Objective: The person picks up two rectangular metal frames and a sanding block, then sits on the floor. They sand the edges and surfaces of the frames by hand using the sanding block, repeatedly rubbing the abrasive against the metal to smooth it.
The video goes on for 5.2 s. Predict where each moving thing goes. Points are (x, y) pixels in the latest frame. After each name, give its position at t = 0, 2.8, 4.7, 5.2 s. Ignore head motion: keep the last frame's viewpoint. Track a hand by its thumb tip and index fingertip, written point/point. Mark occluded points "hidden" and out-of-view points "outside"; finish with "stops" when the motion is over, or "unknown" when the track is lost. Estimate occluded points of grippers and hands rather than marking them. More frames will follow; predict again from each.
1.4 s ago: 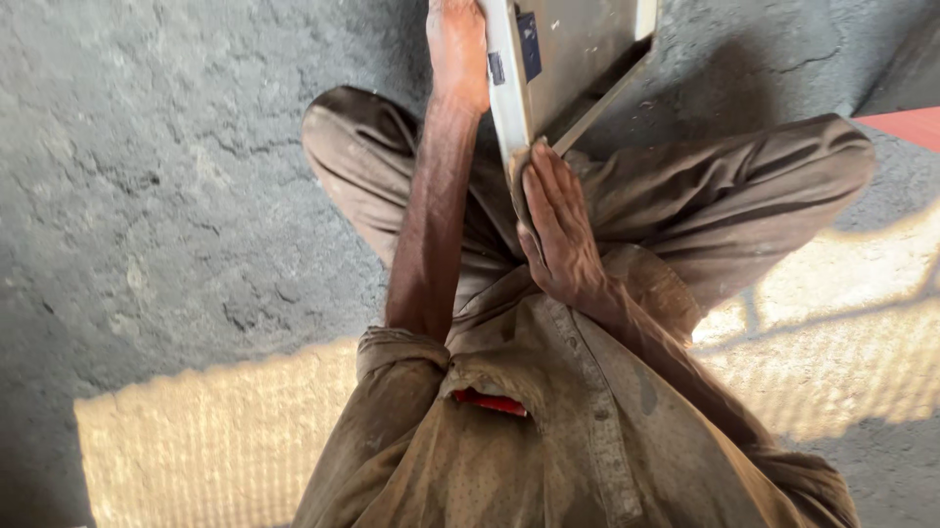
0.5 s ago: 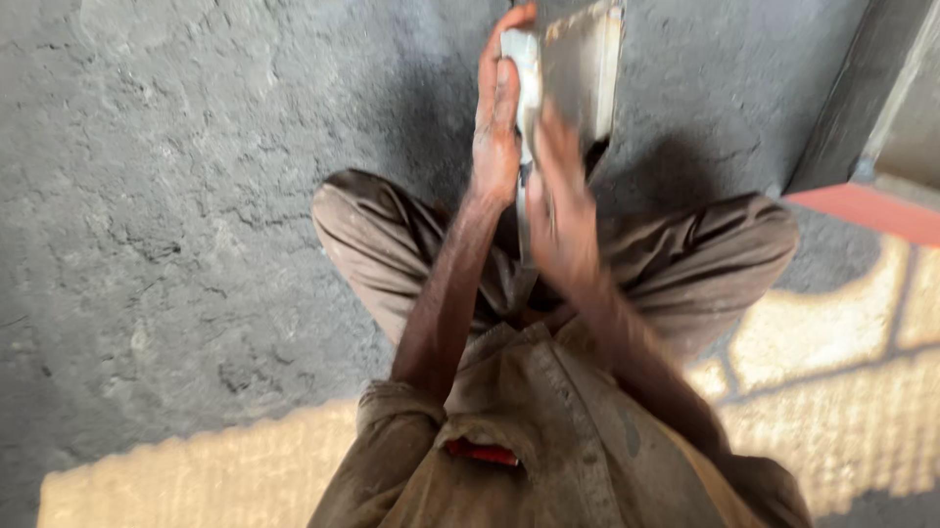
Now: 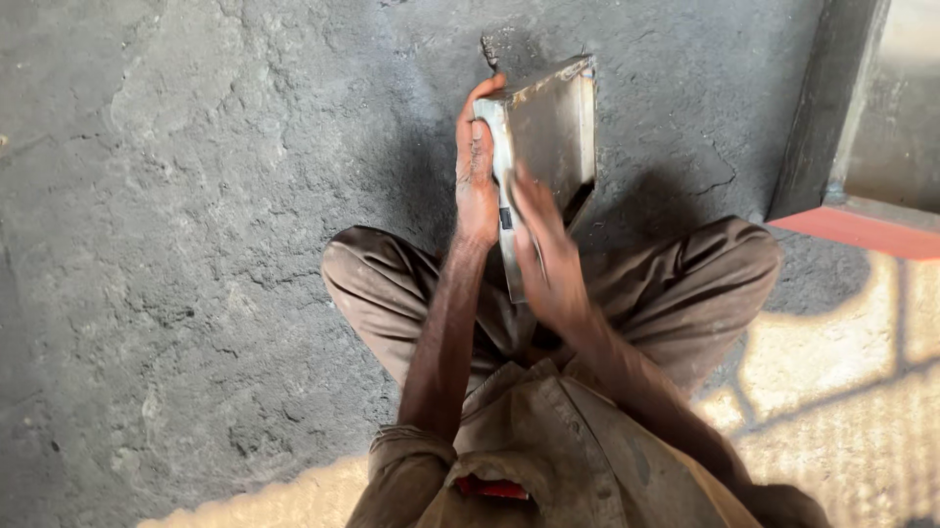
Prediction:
square metal frame panel: (540, 161) (522, 204) (476, 192) (474, 196)
grey sanding pad: (524, 227) (447, 191) (521, 116) (519, 105)
left hand: (474, 131)/(491, 90) (412, 168)/(422, 150) (421, 203)/(381, 172) (425, 201)/(381, 167)
right hand: (519, 233)/(518, 188) (453, 229)/(445, 194) (527, 128)/(509, 104) (533, 126)/(509, 97)

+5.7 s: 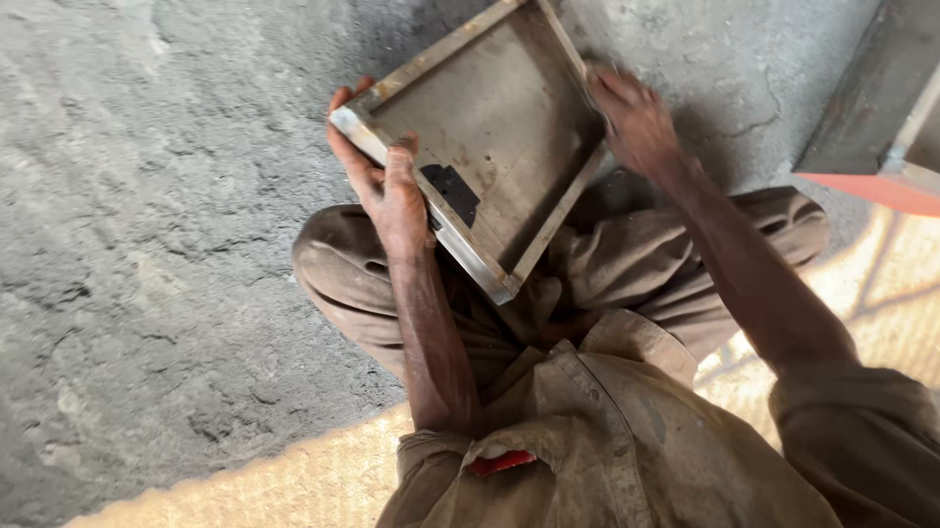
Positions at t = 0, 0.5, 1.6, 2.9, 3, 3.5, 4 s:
grey sanding pad: (598, 85) (595, 75) (447, 14) outside outside outside (443, 10)
left hand: (408, 149)/(345, 95) (408, 142)/(345, 85) (353, 106)/(366, 69) (378, 110)/(354, 84) (376, 114)/(354, 92) (381, 117)/(357, 92) (355, 106)/(365, 69)
right hand: (604, 102)/(577, 64) (594, 71)/(579, 35) (462, 67)/(421, 24) outside outside (498, 44)/(477, 8) (450, 69)/(422, 38)

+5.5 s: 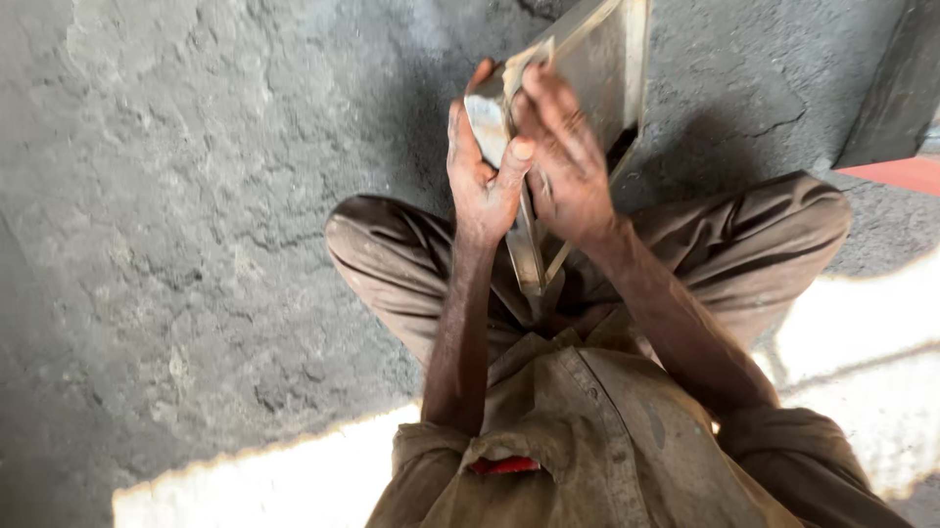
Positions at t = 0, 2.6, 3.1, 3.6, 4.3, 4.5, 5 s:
square metal frame panel: (566, 117) (611, 185) (597, 169) (625, 127) (662, 143) (661, 144) (655, 146)
grey sanding pad: (529, 70) (559, 259) (596, 192) (657, 141) (653, 118) (624, 150) (614, 162)
left hand: (535, 146)/(493, 84) (651, 184)/(639, 154) (640, 145)/(626, 128) (613, 123)/(588, 42) (640, 183)/(625, 112) (639, 186)/(630, 100) (633, 189)/(609, 113)
right hand: (546, 119)/(540, 76) (574, 256)/(569, 243) (609, 217)/(595, 202) (672, 143)/(668, 122) (666, 111)/(654, 95) (642, 136)/(635, 118) (631, 144)/(619, 124)

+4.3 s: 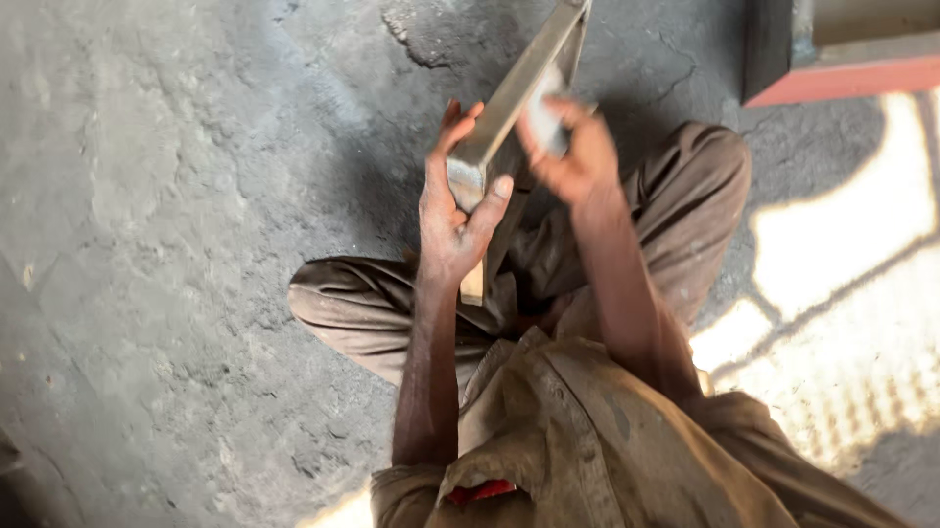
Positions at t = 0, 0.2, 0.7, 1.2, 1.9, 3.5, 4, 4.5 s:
square metal frame panel: (511, 139) (513, 141) (510, 144) (501, 149) (503, 160) (467, 171) (460, 188) (451, 185)
grey sanding pad: (546, 114) (529, 150) (522, 163) (572, 131) (532, 129) (477, 150) (498, 154) (516, 158)
left hand: (508, 178)/(469, 126) (512, 180)/(470, 115) (506, 185)/(462, 131) (487, 187)/(444, 144) (495, 235)/(447, 187) (444, 227)/(394, 177) (433, 227)/(382, 182) (407, 225)/(358, 178)
right hand: (553, 105)/(541, 95) (538, 134)/(528, 120) (527, 144)/(516, 130) (569, 124)/(569, 105) (524, 98)/(519, 91) (472, 172)/(473, 135) (511, 133)/(520, 115) (503, 161)/(519, 145)

